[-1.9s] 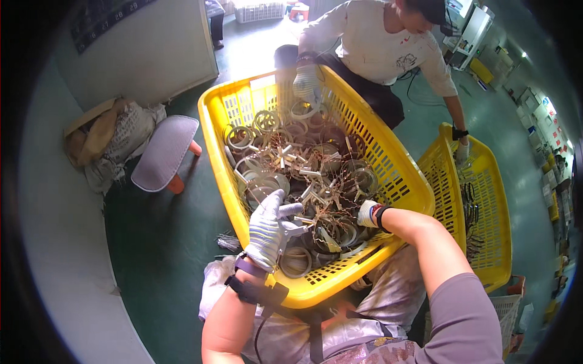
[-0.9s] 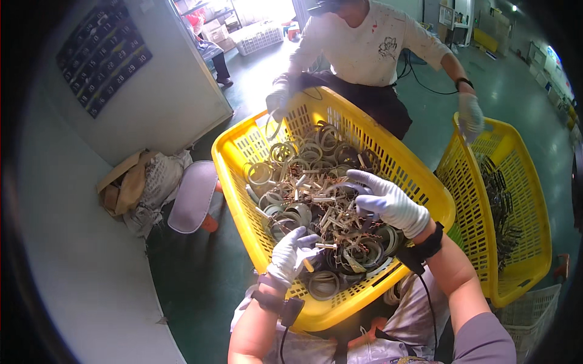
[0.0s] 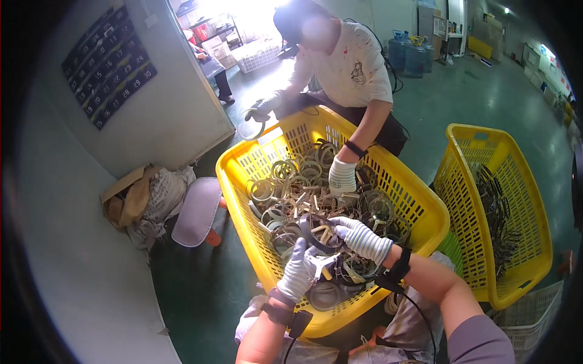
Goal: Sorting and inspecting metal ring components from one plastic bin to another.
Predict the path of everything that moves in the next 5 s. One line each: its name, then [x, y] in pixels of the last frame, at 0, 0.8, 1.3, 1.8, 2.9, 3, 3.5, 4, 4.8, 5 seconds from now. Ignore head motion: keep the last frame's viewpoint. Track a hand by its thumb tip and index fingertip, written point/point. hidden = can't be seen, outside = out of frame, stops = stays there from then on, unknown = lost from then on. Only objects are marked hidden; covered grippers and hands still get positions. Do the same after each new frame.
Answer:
dark gray metal ring: [321, 233] [320, 236] [317, 249] [337, 229] [330, 250] [329, 244] [340, 252] [332, 262] [321, 255] [318, 259]
three-pronged metal bracket: [322, 262] [312, 258] [307, 253] [310, 255] [323, 259] [321, 260] [329, 257] [328, 257] [319, 253] [316, 257]
left hand: [301, 239]/[324, 236] [306, 251]/[310, 231] [270, 238]/[303, 247] [267, 241]/[303, 237] [301, 242]/[317, 236] [297, 241]/[317, 237] [318, 247]/[320, 235] [318, 255]/[313, 237] [306, 259]/[309, 240] [304, 254]/[306, 242]
right hand: [336, 232]/[326, 225] [334, 239]/[325, 232] [329, 253]/[313, 241] [338, 227]/[328, 217] [336, 235]/[330, 231] [336, 235]/[329, 231] [340, 240]/[339, 240] [334, 244]/[332, 241] [329, 242]/[319, 251] [328, 250]/[318, 260]

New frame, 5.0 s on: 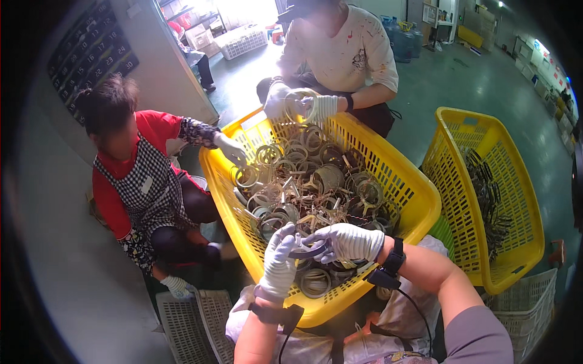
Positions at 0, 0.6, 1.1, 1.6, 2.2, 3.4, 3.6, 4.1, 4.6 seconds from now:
dark gray metal ring: [308, 244] [266, 231] [244, 246] [259, 240] [265, 236] [300, 244] [292, 246] [293, 240] [314, 244]
three-pronged metal bracket: [305, 242] [265, 233] [241, 248] [255, 243] [263, 238] [302, 242] [291, 253] [293, 239] [311, 243]
dark gray metal ring: hidden hidden hidden [318, 269] [319, 261] [322, 204] [304, 199] [332, 210] [321, 210]
left hand: [293, 239]/[294, 227] [247, 236]/[242, 216] [218, 253]/[214, 233] [237, 244]/[235, 222] [238, 236]/[242, 220] [274, 229]/[309, 209] [256, 243]/[294, 217] [260, 234]/[283, 219] [289, 230]/[300, 219]
right hand: [318, 235]/[308, 246] [331, 225]/[331, 226] [305, 261]/[309, 258] [321, 255]/[323, 253] [318, 250]/[319, 247] [329, 191]/[326, 182] [326, 209]/[318, 193] [337, 192]/[328, 188] [324, 202]/[315, 200]

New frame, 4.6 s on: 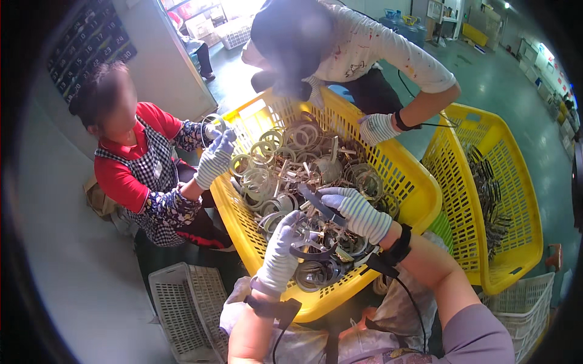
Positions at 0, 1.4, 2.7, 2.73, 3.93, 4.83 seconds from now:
dark gray metal ring: [312, 241] [298, 242] [248, 235] [251, 232] [291, 252] [300, 248]
three-pronged metal bracket: [310, 240] [298, 243] [250, 242] [253, 240] hidden hidden
dark gray metal ring: [322, 206] [301, 227] [245, 220] [249, 217] [290, 240] [301, 239]
pale metal ring: hidden hidden [293, 253] [292, 251] [303, 206] [318, 220]
left hand: [287, 227]/[300, 215] [267, 228]/[289, 218] [205, 230]/[235, 214] [207, 229]/[237, 213] [242, 234]/[290, 220] [290, 240]/[297, 219]
right hand: [324, 198]/[316, 195] [316, 219]/[308, 218] [308, 256]/[308, 255] [308, 257]/[309, 256] [339, 213]/[319, 204] [329, 208]/[322, 202]

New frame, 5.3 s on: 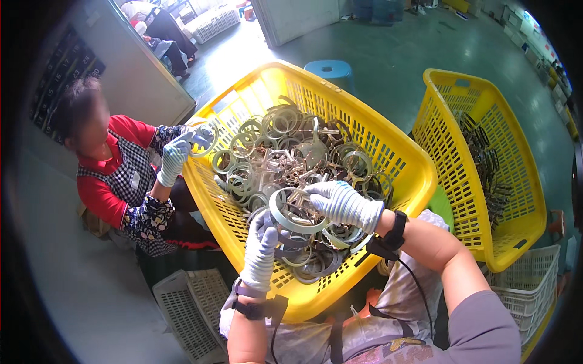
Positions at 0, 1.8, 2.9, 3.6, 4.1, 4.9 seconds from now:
dark gray metal ring: [286, 235] [507, 149] hidden hidden hidden hidden
dark gray metal ring: [286, 226] [510, 135] hidden hidden hidden hidden
pale metal ring: [299, 210] [516, 113] hidden hidden hidden hidden
left hand: [273, 233]/[274, 209] [253, 223]/[265, 207] [285, 232]/[288, 225] [263, 221]/[262, 207] [272, 233]/[263, 216] [316, 232]/[301, 216]
right hand: [311, 198]/[305, 195] [494, 169]/[488, 172] [485, 208]/[485, 199] [317, 204]/[320, 197] [315, 217]/[324, 212] [348, 183]/[347, 180]

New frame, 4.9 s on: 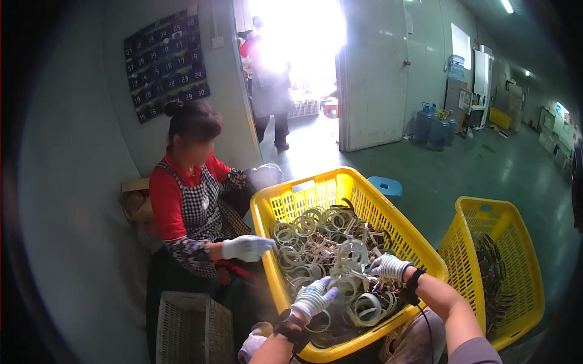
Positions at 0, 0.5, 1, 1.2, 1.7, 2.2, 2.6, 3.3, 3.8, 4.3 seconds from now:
three-pronged metal bracket: hidden hidden hidden [295, 276] [294, 280] [312, 280] [318, 277] [319, 276] [333, 285] [342, 285]
pale metal ring: hidden hidden hidden hidden [343, 330] [337, 334] [340, 290] [378, 245] [344, 270] [350, 261]
left hand: [337, 288]/[331, 277] [348, 298]/[336, 274] [299, 270]/[300, 266] [289, 275]/[286, 262] [287, 268]/[290, 258] [308, 273]/[312, 262] [318, 267]/[318, 257] [317, 266]/[312, 259] [340, 279]/[337, 265] [327, 266]/[340, 267]
right hand: [373, 269]/[373, 267] [343, 291]/[343, 286] [337, 306]/[338, 305] [339, 325]/[336, 325] [344, 342]/[343, 339] [341, 343]/[345, 340] [351, 301]/[350, 297] [376, 250]/[368, 241] [355, 264]/[346, 255] [354, 263]/[346, 257]

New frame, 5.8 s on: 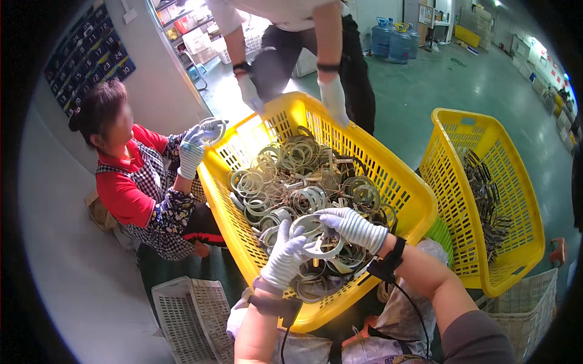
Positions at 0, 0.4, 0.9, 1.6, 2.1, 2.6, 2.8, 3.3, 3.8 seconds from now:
three-pronged metal bracket: [316, 248] [314, 246] [308, 238] [304, 247] [299, 243] [265, 237] [260, 242] [264, 239] [308, 244]
pale metal ring: [318, 237] [316, 240] [313, 236] [308, 245] [302, 241] [267, 232] [262, 238] [268, 234] [310, 241]
left hand: [302, 239]/[292, 220] [302, 245]/[286, 219] [296, 239]/[284, 214] [293, 250]/[278, 223] [288, 238]/[282, 221] [248, 234]/[246, 214] [238, 240]/[243, 219] [222, 239]/[251, 218] [289, 228]/[299, 211]
right hand: [324, 217]/[319, 219] [322, 224]/[312, 227] [318, 223]/[310, 229] [315, 228]/[308, 239] [314, 235]/[308, 242] [311, 254]/[309, 253] [305, 260]/[307, 259] [320, 209]/[316, 206] [320, 205]/[314, 204]

